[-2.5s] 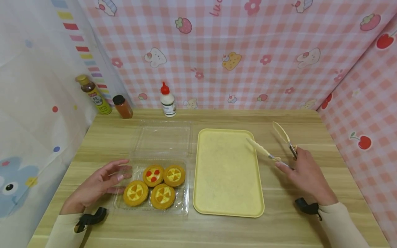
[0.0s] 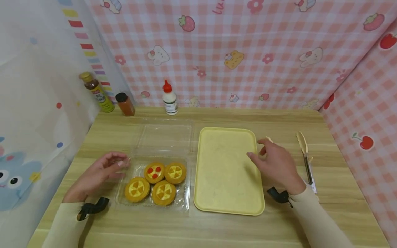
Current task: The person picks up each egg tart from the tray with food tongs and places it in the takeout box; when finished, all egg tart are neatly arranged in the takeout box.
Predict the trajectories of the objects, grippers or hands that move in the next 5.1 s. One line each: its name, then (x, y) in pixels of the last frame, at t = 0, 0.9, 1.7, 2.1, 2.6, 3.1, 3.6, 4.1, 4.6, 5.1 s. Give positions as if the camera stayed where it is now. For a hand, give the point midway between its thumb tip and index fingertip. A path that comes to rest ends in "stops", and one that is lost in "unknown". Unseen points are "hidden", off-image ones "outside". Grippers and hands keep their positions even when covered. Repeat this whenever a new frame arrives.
left hand: (128, 158) (132, 144) (133, 150) (133, 151) (132, 148) (128, 142) (129, 147) (127, 151) (124, 160) (120, 172)
right hand: (249, 147) (197, 139) (188, 145) (188, 147) (190, 140) (192, 139) (190, 145) (190, 153) (189, 164) (189, 175)

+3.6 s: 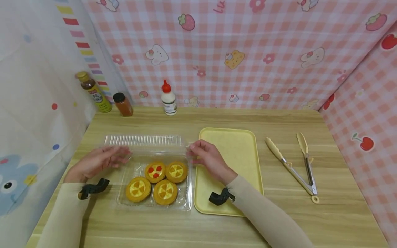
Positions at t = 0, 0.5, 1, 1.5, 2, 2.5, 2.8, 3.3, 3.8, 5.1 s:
left hand: (127, 148) (126, 152) (123, 162) (118, 175) (118, 183) (120, 193) (120, 193) (122, 186) (122, 185) (123, 183)
right hand: (190, 147) (190, 154) (189, 166) (189, 177) (187, 192) (188, 205) (188, 197) (189, 187) stops

